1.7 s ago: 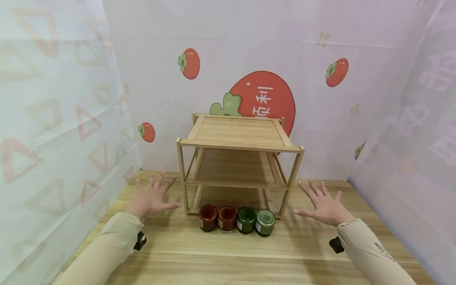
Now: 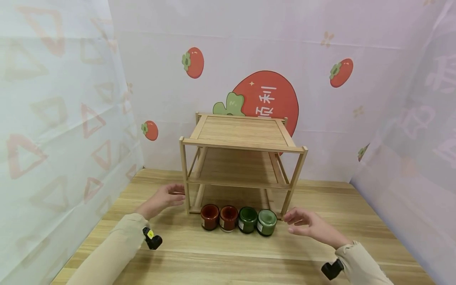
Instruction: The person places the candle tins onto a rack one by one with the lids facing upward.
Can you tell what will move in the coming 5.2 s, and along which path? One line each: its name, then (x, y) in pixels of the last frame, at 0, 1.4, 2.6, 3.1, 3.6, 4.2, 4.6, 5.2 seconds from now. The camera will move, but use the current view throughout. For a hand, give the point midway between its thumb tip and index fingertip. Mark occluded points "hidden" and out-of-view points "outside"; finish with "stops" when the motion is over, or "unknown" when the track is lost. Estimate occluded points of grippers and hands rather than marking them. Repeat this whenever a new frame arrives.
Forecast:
right hand: (287, 226) (286, 222) (280, 217) (276, 221) (273, 224) (271, 224) stops

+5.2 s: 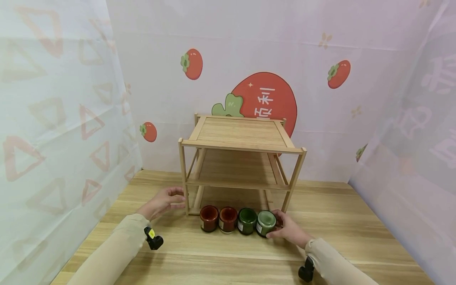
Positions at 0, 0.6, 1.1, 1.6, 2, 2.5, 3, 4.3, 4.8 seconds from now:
green glass candle jar with black lid and pale base: (266, 224) (266, 224) (266, 224) (271, 226) (273, 216) (272, 206) (269, 206) (269, 182) (258, 134)
right hand: (267, 226) (267, 226) (267, 226) (272, 227) (274, 218) (270, 205) (268, 203) (269, 178) (258, 128)

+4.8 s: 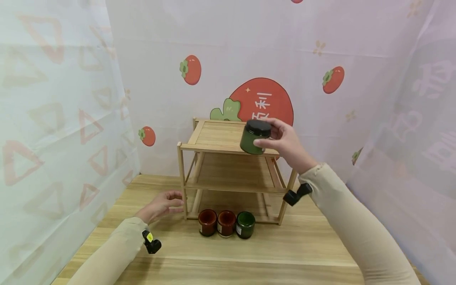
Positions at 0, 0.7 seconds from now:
green glass candle jar with black lid and pale base: (255, 137) (233, 119)
right hand: (256, 131) (232, 113)

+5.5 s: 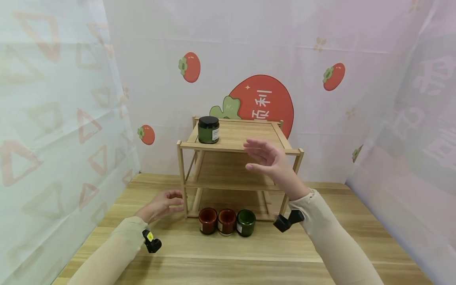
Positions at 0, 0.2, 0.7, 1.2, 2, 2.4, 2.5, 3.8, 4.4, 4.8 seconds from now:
right hand: (246, 154) (250, 169) (251, 198) (254, 210) (252, 220) (250, 223) (250, 224) (247, 226) (249, 225) (252, 225)

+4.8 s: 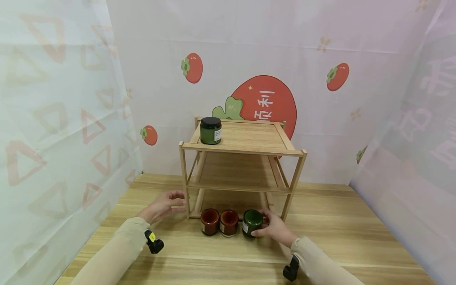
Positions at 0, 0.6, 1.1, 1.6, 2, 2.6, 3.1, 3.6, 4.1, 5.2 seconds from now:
dark green glass candle jar with black lid: (252, 223) (253, 224) (255, 219) (256, 210) (257, 207) (257, 210) (258, 211) (257, 210) (258, 204) (252, 141)
right hand: (254, 226) (255, 224) (256, 219) (258, 209) (258, 206) (257, 206) (257, 208) (258, 207) (260, 202) (255, 136)

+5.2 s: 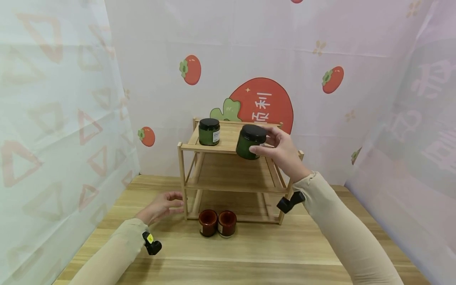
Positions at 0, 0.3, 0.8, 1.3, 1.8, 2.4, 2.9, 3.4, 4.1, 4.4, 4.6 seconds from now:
dark green glass candle jar with black lid: (251, 142) (246, 129) (240, 121) (235, 125) (233, 129) (231, 132) stops
right hand: (253, 137) (248, 124) (242, 117) (236, 120) (234, 124) (232, 127) (231, 129) (232, 128) (234, 124) (237, 124) (243, 123)

